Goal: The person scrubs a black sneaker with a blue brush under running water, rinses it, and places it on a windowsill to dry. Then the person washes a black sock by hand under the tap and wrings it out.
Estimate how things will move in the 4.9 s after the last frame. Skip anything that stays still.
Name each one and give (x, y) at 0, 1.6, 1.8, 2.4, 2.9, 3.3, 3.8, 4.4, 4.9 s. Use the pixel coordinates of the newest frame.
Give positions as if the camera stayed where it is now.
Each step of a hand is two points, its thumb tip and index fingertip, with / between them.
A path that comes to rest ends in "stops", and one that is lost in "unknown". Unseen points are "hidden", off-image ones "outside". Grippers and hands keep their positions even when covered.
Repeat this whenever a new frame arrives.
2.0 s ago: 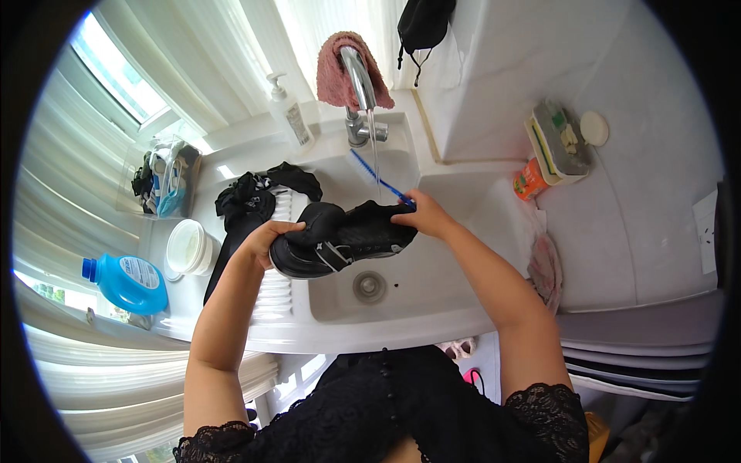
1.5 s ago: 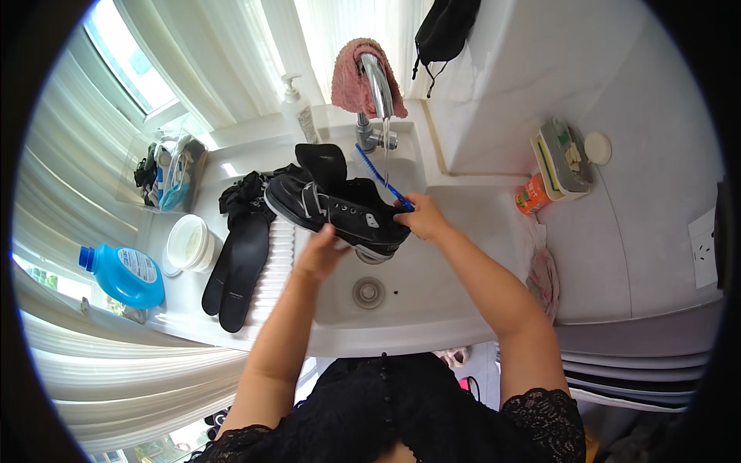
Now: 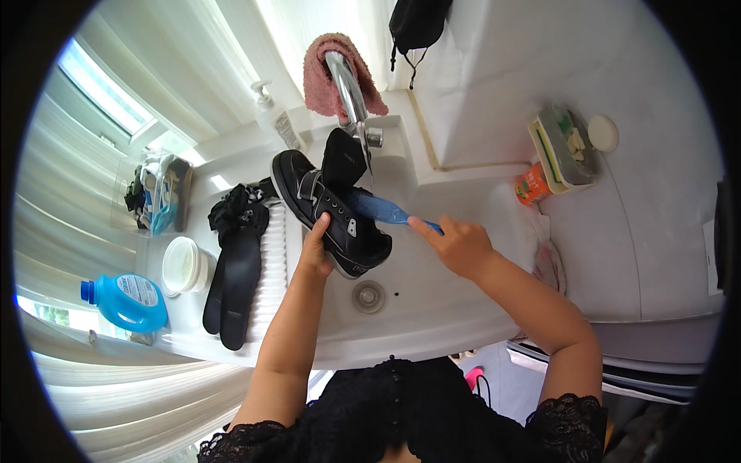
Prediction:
black sneaker: (331, 211) (367, 222) (370, 224) (373, 241) (394, 246) (392, 256) (387, 249) (399, 245) (380, 239)
blue scrub brush: (391, 213) (451, 212) (433, 220) (375, 235) (402, 201) (377, 210) (376, 233) (387, 178) (421, 189)
left hand: (327, 213)/(343, 208) (366, 212)/(361, 213) (353, 212)/(362, 218) (355, 229)/(363, 240) (388, 251)/(382, 239) (385, 248)/(384, 236) (384, 250)/(365, 232) (389, 253)/(375, 232) (358, 260)/(377, 244)
right hand: (437, 234)/(411, 218) (478, 246)/(475, 223) (462, 262)/(461, 238) (404, 276)/(399, 256) (419, 249)/(421, 226) (405, 257)/(404, 235) (404, 269)/(403, 246) (411, 214)/(411, 193) (450, 214)/(445, 198)

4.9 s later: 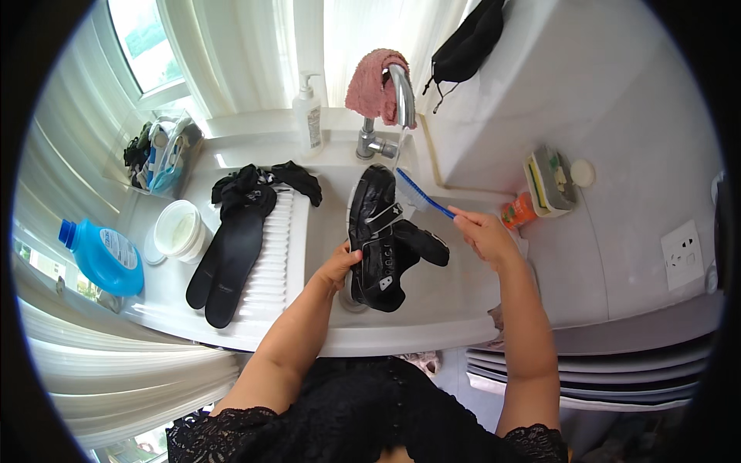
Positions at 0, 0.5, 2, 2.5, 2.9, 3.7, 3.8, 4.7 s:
black sneaker: (380, 238) (383, 232) (374, 234) (372, 235) (373, 238) (364, 223) (369, 227) (338, 204)
blue scrub brush: (428, 197) (400, 187) (391, 226) (398, 224) (386, 186) (413, 202) (405, 192) (420, 234)
left hand: (360, 253)/(374, 244) (362, 242)/(372, 230) (373, 230)/(370, 218) (375, 235)/(362, 218) (368, 242)/(371, 223) (364, 230)/(353, 204) (367, 230)/(357, 206) (332, 214)/(332, 193)
right hand: (451, 219)/(446, 208) (387, 225)/(406, 194) (422, 263)/(416, 243) (425, 262)/(419, 242) (414, 235)/(411, 212) (432, 247)/(431, 226) (429, 240)/(428, 218) (428, 258)/(426, 241)

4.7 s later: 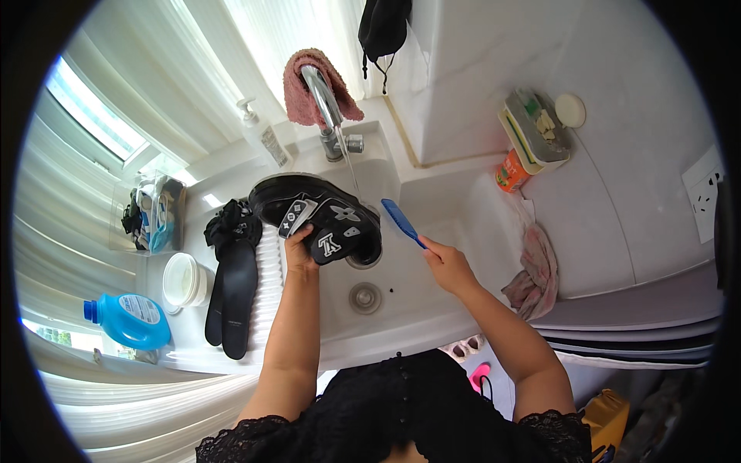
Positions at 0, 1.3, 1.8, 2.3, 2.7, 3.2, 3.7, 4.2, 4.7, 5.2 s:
black sneaker: (317, 216) (335, 219) (309, 202) (327, 204) (348, 206) (351, 217) (356, 240) (361, 248) (357, 236) (365, 238)
blue scrub brush: (405, 226) (369, 206) (398, 218) (359, 244) (363, 240) (366, 237) (369, 234) (370, 259) (359, 219) (357, 229)
left hand: (313, 229)/(309, 207) (325, 224)/(327, 204) (294, 201)/(298, 189) (316, 196)/(314, 187) (314, 199)/(334, 195) (322, 197)/(357, 196) (324, 217)/(363, 213) (332, 227)/(369, 224) (327, 219)/(367, 219) (340, 221)/(373, 220)
right hand: (420, 249)/(414, 231) (405, 240)/(396, 217) (419, 254)/(415, 234) (388, 251)/(379, 234) (369, 210)/(360, 204) (374, 207)/(371, 200) (371, 193)/(387, 182) (382, 175)/(384, 170) (384, 231)/(379, 219) (387, 229)/(379, 218)

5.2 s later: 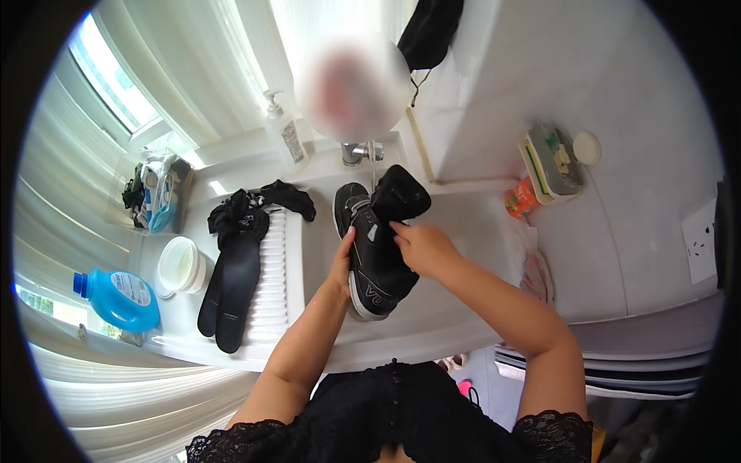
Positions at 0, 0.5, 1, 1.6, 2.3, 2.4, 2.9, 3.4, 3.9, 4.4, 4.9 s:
black sneaker: (375, 245) (351, 228) (349, 205) (358, 206) (328, 209) (333, 216) (331, 224) (335, 227) (342, 232) (348, 240) (365, 245)
blue scrub brush: (394, 239) (394, 249) (434, 245) (431, 271) stops
left hand: (353, 226)/(384, 229) (337, 218)/(354, 218) (360, 204)/(312, 182) (364, 209)/(320, 192) (316, 192)/(310, 194) (312, 193)/(318, 196) (329, 223)/(300, 207) (337, 236)/(307, 206) (350, 241)/(308, 211) (351, 248)/(321, 222) (359, 257)/(344, 226)
right hand: (399, 239)/(392, 228) (403, 255)/(391, 241) (465, 264)/(456, 251) (408, 225)/(409, 217) (366, 222)/(361, 220) (365, 220)/(367, 234) (396, 181)/(376, 194) (364, 169)/(360, 177) (371, 175)/(360, 185) (366, 181)/(361, 190) (382, 166)/(370, 177)

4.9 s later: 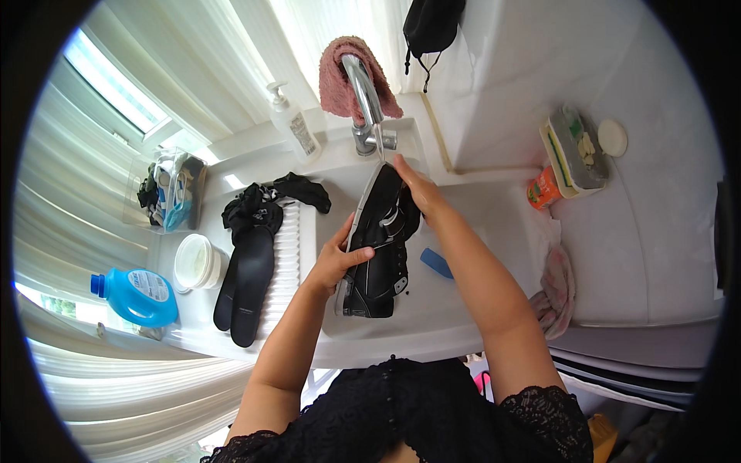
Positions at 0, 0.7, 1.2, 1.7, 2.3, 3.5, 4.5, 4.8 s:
black sneaker: (379, 240) (372, 205) (368, 213) (351, 216) (361, 226) (339, 236) (353, 229) (337, 232)
left hand: (372, 253)/(358, 219) (385, 230)/(335, 197) (375, 238)/(331, 203) (352, 238)/(319, 204) (364, 248)/(337, 204) (335, 223)/(322, 220) (343, 245)/(359, 235) (338, 231)/(355, 217)
right hand: (394, 156)/(384, 168) (399, 138)/(404, 137) (398, 135)/(396, 137) (378, 140)/(386, 142) (387, 193)/(378, 208) (386, 207)/(376, 236) (392, 213)/(361, 225) (402, 226)/(368, 224)

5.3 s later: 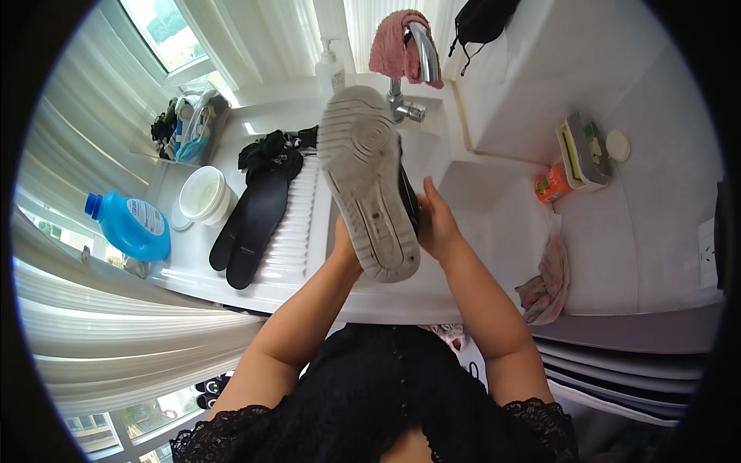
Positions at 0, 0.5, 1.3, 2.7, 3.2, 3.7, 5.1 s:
black sneaker: (370, 185) (425, 214) (420, 198) (409, 174) (395, 163) (390, 180) (213, 345)
left hand: (365, 196)/(382, 188) (382, 188)/(396, 203) (376, 161)/(399, 170) (389, 177)/(414, 187) (382, 183)/(404, 170) (408, 183)/(431, 180) (193, 354)/(211, 328)
right hand: (426, 179)/(396, 185) (409, 197)/(399, 193) (493, 177)/(452, 154) (386, 153)/(397, 98) (339, 104)/(365, 89) (334, 188)/(380, 112) (279, 370)/(262, 296)

